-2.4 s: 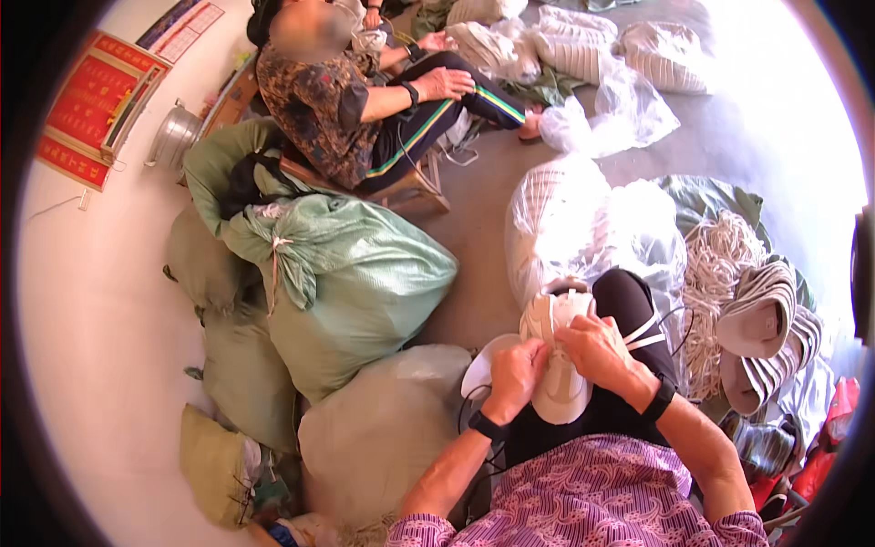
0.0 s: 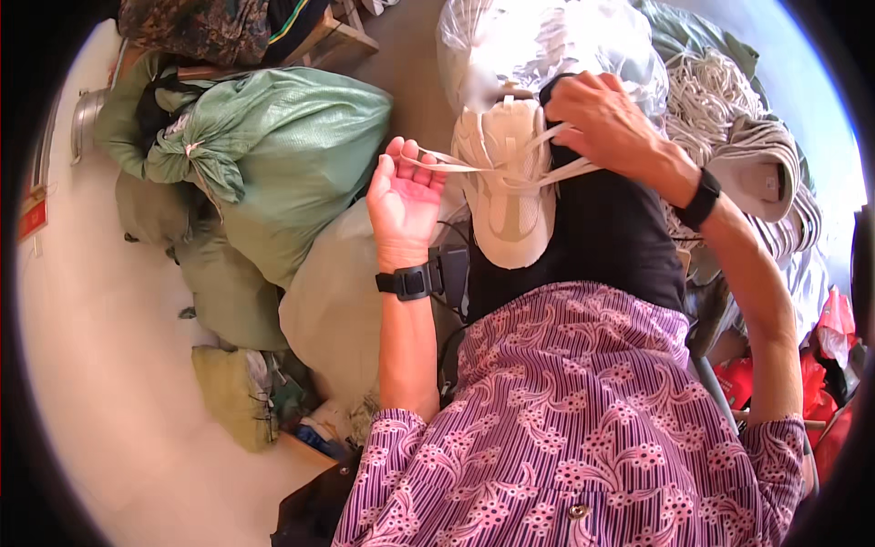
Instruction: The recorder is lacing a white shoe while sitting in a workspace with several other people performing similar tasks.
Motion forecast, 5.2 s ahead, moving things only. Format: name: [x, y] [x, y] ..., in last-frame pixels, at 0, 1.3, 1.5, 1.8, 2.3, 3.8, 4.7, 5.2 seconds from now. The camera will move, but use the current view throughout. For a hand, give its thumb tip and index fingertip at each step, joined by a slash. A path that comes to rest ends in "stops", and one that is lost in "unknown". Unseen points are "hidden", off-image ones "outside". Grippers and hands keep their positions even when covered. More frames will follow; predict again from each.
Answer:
flat white shoelace: [509, 172] [526, 161] [534, 168] [538, 158] [539, 164] [548, 160] [557, 161] [537, 159]
left hand: [381, 158]/[396, 143] [477, 151]/[486, 164] [511, 161]/[512, 167] [531, 161]/[535, 163] [525, 162]/[535, 163] [541, 190]/[544, 179] [547, 174]/[538, 174] [499, 170]/[500, 163]
right hand: [578, 123]/[569, 111] [696, 66]/[698, 63] [653, 78]/[654, 71] [558, 173]/[558, 173] [551, 171]/[540, 150] [553, 84]/[542, 85] unknown

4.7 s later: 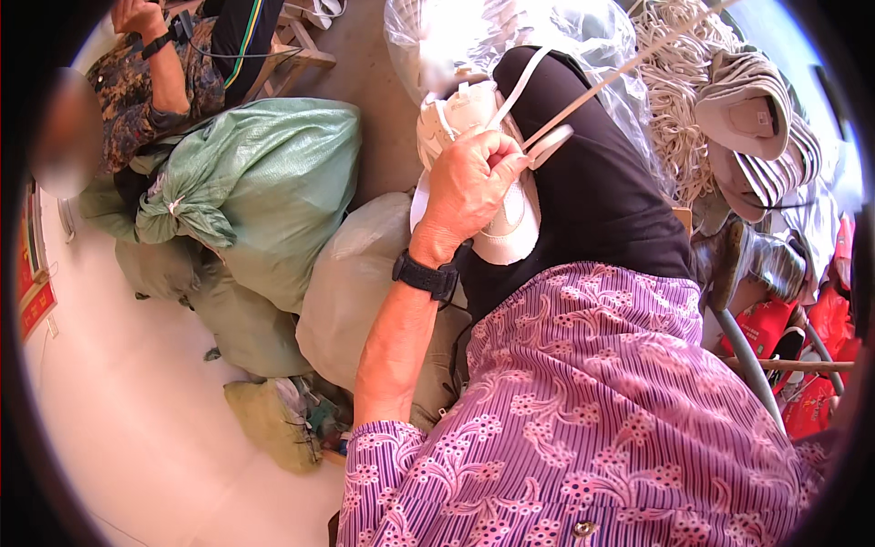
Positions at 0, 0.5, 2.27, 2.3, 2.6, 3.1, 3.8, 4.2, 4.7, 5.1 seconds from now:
flat white shoelace: [528, 141] [506, 144] [519, 138] [518, 138] [485, 151] [476, 164] [482, 162] stops
left hand: [520, 157]/[511, 159] [469, 164]/[468, 156] [515, 121]/[515, 133] [504, 123]/[507, 132] [358, 146]/[371, 144] [179, 301]/[189, 315] [208, 355]/[210, 345] [298, 221]/[312, 214] [439, 164]/[444, 169] [450, 153]/[447, 164]

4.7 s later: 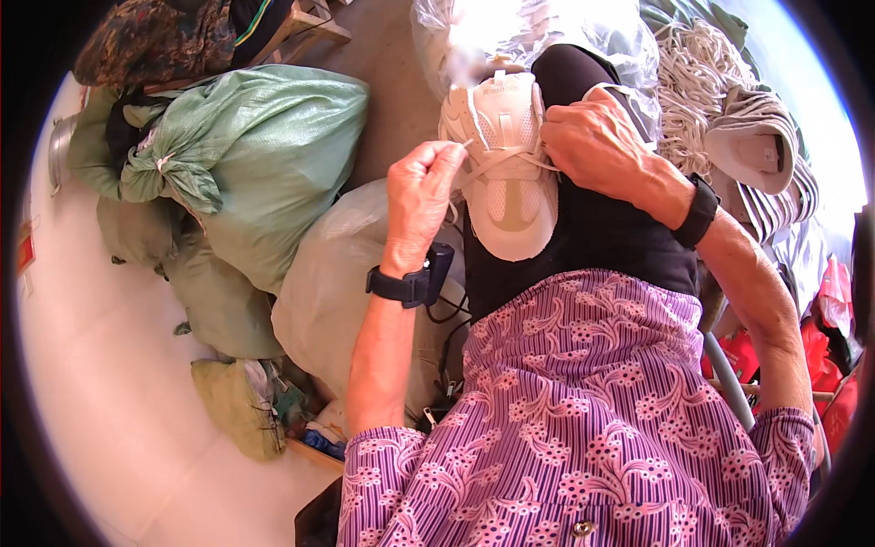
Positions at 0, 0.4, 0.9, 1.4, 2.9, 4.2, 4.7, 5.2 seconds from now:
flat white shoelace: [503, 157] [505, 157] [509, 154] [501, 155] [514, 138] [508, 140] [532, 140] [533, 134]
left hand: [458, 148]/[461, 155] [472, 138]/[466, 149] [476, 134]/[468, 146] [469, 145]/[475, 156] [443, 132]/[440, 117] [468, 131]/[458, 121] [528, 127]/[537, 135] [529, 129]/[526, 132]
right hand: [558, 143]/[565, 148] [557, 142]/[563, 148] [553, 137]/[561, 137] [493, 131]/[494, 134] [722, 57]/[725, 54] [544, 140]/[552, 135] [559, 143]/[549, 138] [553, 136]/[532, 118]

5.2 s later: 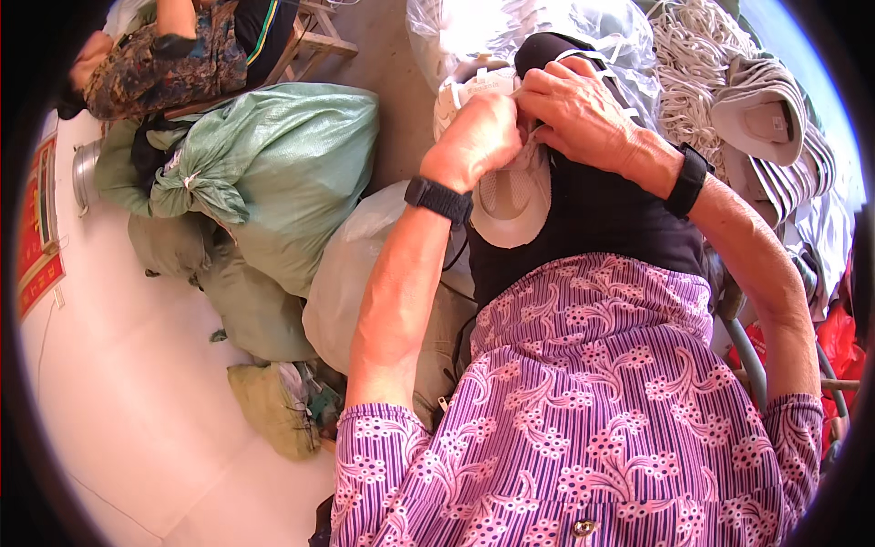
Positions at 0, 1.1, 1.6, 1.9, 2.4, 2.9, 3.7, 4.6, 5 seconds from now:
flat white shoelace: [524, 126] [529, 129] [545, 116] [544, 119] [500, 148] [507, 144] [505, 117] [490, 130] [482, 136]
left hand: [519, 120]/[518, 125] [520, 141]/[517, 137] [541, 124]/[538, 129] [535, 108]/[531, 116] [461, 86]/[451, 81] [465, 85]/[458, 81] [469, 79]/[480, 85] [276, 172]/[282, 181] [203, 277]/[209, 286]
right hand: [544, 125]/[520, 110] [536, 49]/[512, 29] outside unknown

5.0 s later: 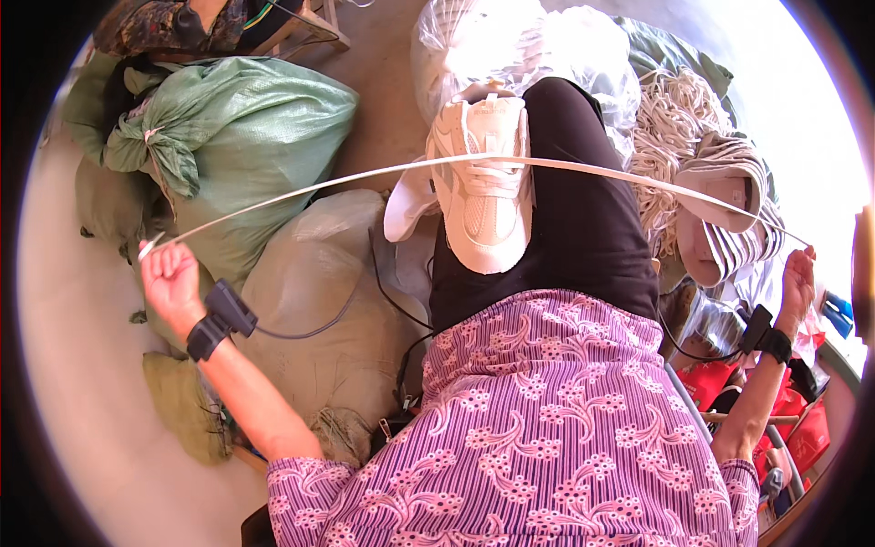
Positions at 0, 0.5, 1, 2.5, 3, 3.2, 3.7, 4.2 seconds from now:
left hand: [142, 247]/[147, 259] [144, 276]/[151, 264] [274, 176]/[290, 177] [435, 150]/[441, 162] [452, 157]/[446, 172] [458, 154]/[447, 168] [463, 142]/[449, 157] [465, 143]/[450, 157]
right hand: [808, 259]/[810, 248] [618, 140]/[597, 114] [562, 146]/[551, 135] [540, 158]/[546, 162] stops

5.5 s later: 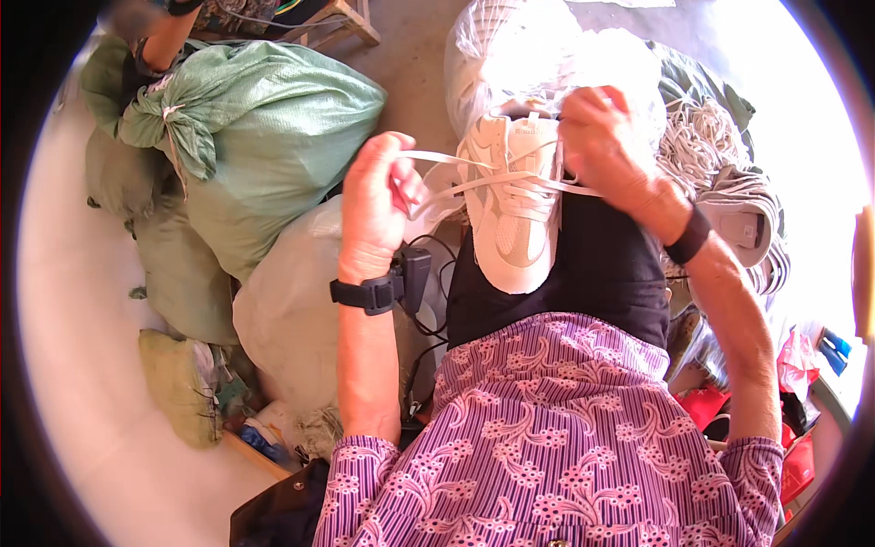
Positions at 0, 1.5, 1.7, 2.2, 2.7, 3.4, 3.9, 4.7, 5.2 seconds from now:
flat white shoelace: [517, 179] [549, 172] [549, 175] [547, 169] [539, 171] [573, 167] [558, 169] [545, 178] [532, 181]
left hand: [388, 140]/[405, 143] [521, 161]/[517, 165] [544, 168]/[543, 169] [537, 169]/[537, 168] [526, 165]/[528, 164] [563, 163]/[556, 175] [534, 126]/[534, 133] [575, 136]/[564, 148] [170, 174]/[178, 152]
right hand: [573, 144]/[572, 142] [645, 150]/[644, 142] [575, 176]/[578, 177] [561, 179]/[564, 178] [545, 170]/[547, 164] [674, 120]/[662, 123] unknown

